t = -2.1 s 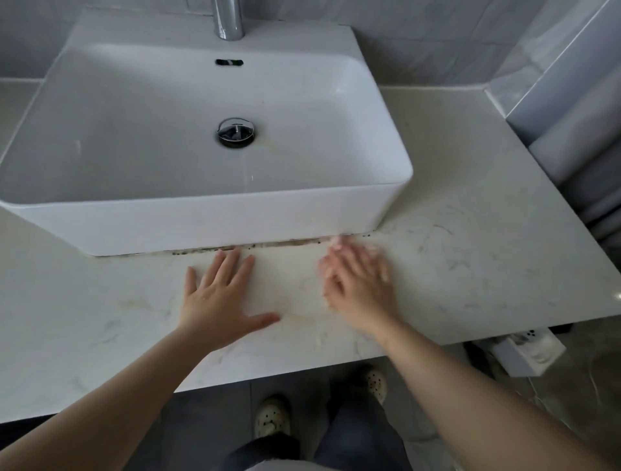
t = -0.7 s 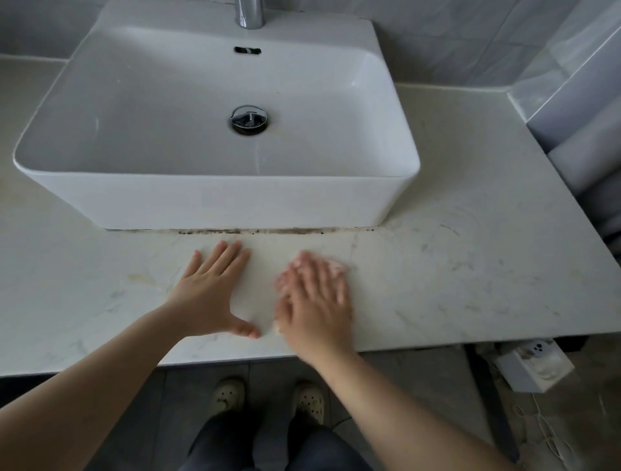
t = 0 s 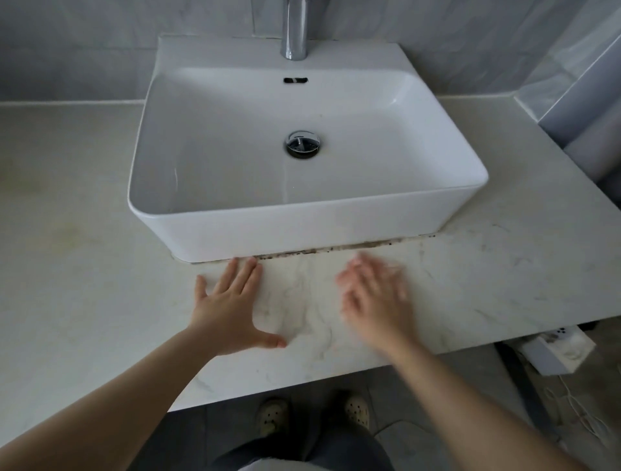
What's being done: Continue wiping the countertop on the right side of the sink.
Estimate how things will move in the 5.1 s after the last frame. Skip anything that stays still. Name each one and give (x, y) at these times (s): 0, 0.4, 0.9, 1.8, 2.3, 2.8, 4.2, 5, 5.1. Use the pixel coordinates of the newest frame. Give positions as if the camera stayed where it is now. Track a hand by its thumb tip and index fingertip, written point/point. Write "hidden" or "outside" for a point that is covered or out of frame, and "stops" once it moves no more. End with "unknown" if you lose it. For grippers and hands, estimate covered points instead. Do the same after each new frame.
pink patterned rag: (372, 276) (334, 266) (315, 269) (401, 264) (437, 278) (462, 283) (199, 294) (334, 294) (249, 308)
left hand: (290, 342)/(257, 256) (292, 342)/(256, 258) (293, 340)/(255, 255) (271, 347)/(232, 258) (273, 347)/(234, 260) (274, 348)/(234, 260) (171, 364)/(161, 265) stops
right hand: (362, 286)/(366, 257) (306, 282)/(317, 250) (288, 290)/(300, 267) (362, 263)/(382, 244) (417, 277)/(431, 258) (430, 289)/(439, 266) (184, 315)/(203, 285) (287, 301)/(315, 273) (214, 328)/(242, 293)

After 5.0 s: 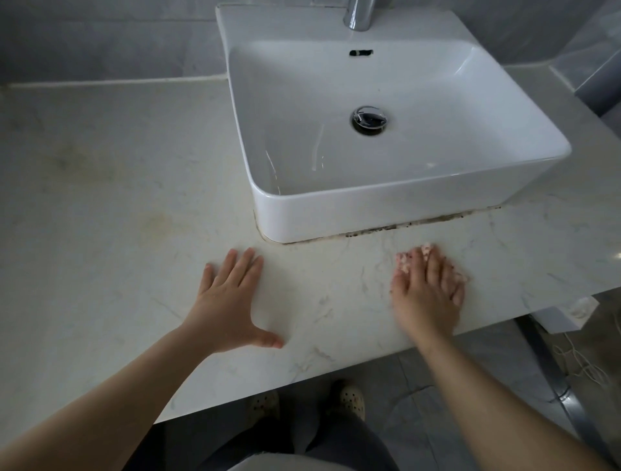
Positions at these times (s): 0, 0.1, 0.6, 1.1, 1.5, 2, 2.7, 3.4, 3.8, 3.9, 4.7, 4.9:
pink patterned rag: (428, 265) (348, 283) (314, 262) (297, 277) (367, 255) (275, 279) (148, 291) outside (52, 267) (58, 308) (189, 212) (182, 244)
left hand: (286, 338)/(257, 248) (286, 335)/(257, 247) (257, 349)/(229, 258) (247, 359)/(221, 262) (246, 353)/(223, 265) (136, 358)/(90, 302) outside outside outside outside (33, 306)/(7, 268) (33, 306)/(4, 267)
right hand: (385, 274)/(399, 247) (321, 303)/(334, 270) (272, 279)/(284, 250) (267, 294)/(279, 265) (338, 266)/(352, 239) (226, 318)/(244, 279) (117, 321)/(135, 284) outside (19, 298)/(32, 260) (19, 350)/(42, 306) (159, 235)/(175, 206) (163, 278)/(170, 246)

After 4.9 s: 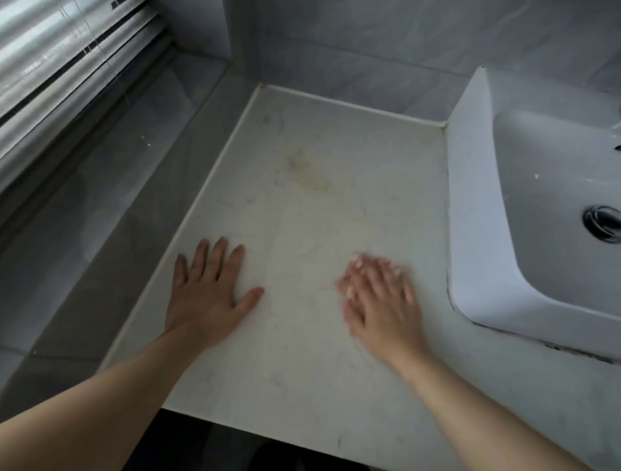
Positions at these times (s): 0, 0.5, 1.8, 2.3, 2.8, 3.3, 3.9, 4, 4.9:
pink patterned rag: (370, 277) (370, 278) (322, 201) (308, 167) (313, 141) (320, 150) (254, 189) (275, 196) (238, 224)
left hand: (257, 286)/(238, 239) (258, 288)/(239, 239) (256, 248)/(221, 228) (257, 250)/(222, 226) (257, 259)/(224, 227) (257, 262)/(224, 227) (254, 255)/(218, 228) (252, 249)/(217, 231) (197, 286)/(188, 263)
right hand: (346, 302)/(353, 271) (359, 292)/(364, 259) (295, 216)/(306, 193) (284, 191)/(288, 171) (292, 142)/(301, 128) (290, 163)/(296, 148) (238, 201)/(234, 185) (258, 211)/(251, 197) (227, 237)/(228, 217)

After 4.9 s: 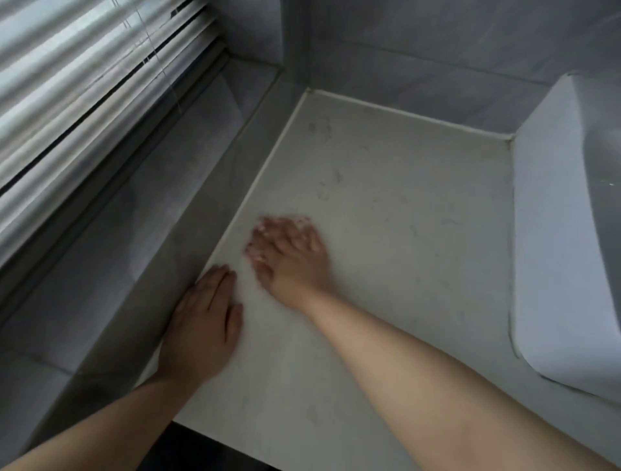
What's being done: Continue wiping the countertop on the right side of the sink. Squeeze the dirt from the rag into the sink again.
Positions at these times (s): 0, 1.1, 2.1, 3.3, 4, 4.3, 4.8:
pink patterned rag: (279, 239) (433, 306) (475, 344) hidden (443, 273) (423, 276) (412, 258)
left hand: (235, 302)/(227, 276) (255, 312)/(258, 287) (391, 320)/(385, 284) (473, 342)/(452, 288) (397, 313)/(382, 284) (384, 306)/(371, 276) (370, 270)/(353, 247)
right hand: (268, 254)/(268, 230) (401, 317)/(411, 283) (463, 341)/(478, 343) outside (431, 267)/(452, 241) (419, 294)/(417, 275) (436, 246)/(425, 237)

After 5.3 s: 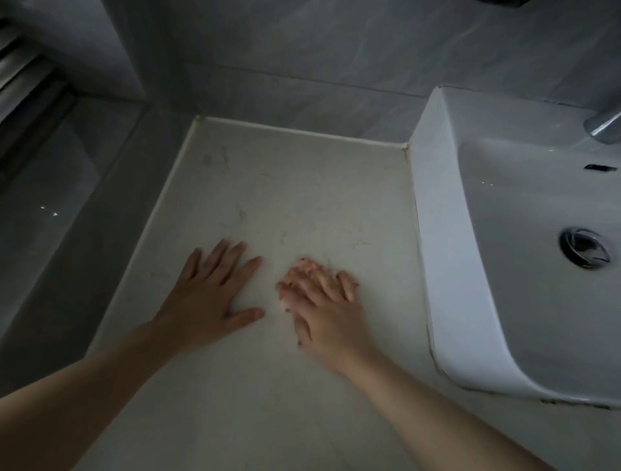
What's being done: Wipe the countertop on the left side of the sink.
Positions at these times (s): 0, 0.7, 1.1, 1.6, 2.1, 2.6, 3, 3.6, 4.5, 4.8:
pink patterned rag: (310, 280) (391, 175) (263, 146) (385, 168) (252, 138) (209, 138) (317, 155) (207, 161) (351, 198) (211, 231)
left hand: (261, 301)/(253, 257) (225, 241)/(202, 213) (225, 240)/(201, 214) (224, 242)/(198, 215) (225, 251)/(197, 213) (198, 231)/(183, 214) (194, 230)/(182, 214) (183, 229)/(180, 214) (179, 277)/(164, 255) (153, 298)/(150, 277)
right hand: (294, 313)/(284, 289) (372, 169)/(389, 158) (233, 154)/(245, 132) (358, 162)/(385, 158) (221, 142)/(240, 124) (181, 156)/(191, 131) (294, 168)/(291, 150) (185, 178)/(174, 163) (316, 203)/(326, 190) (197, 256)/(186, 232)

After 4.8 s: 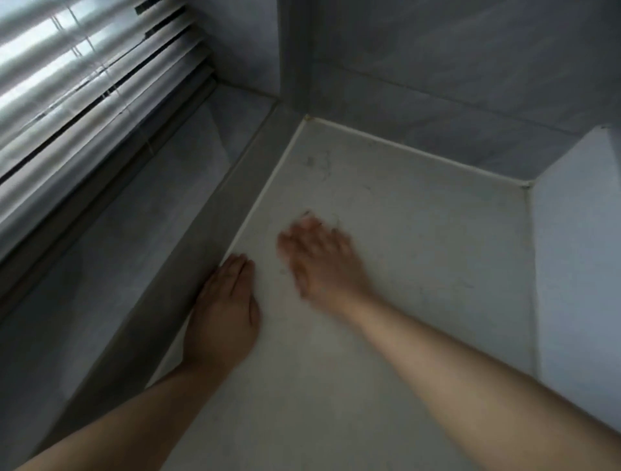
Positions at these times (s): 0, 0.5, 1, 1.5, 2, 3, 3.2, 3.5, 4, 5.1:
pink patterned rag: (309, 234) (287, 198) (495, 269) (447, 294) (503, 321) (399, 259) (340, 223) (268, 329) (262, 420) outside
left hand: (245, 289)/(242, 266) (245, 289)/(242, 266) (265, 286)/(256, 262) (264, 286)/(255, 263) (271, 328)/(262, 288) (252, 324)/(252, 298) (230, 332)/(231, 306) (191, 395)/(198, 356) (200, 400)/(199, 352) outside/(395, 445)
right hand: (293, 256)/(283, 229) (264, 220)/(263, 191) (463, 271)/(467, 247) (428, 314)/(429, 283) (463, 330)/(466, 295) (365, 267)/(365, 239) (305, 232)/(308, 206) (253, 352)/(241, 319) outside/(231, 444) outside

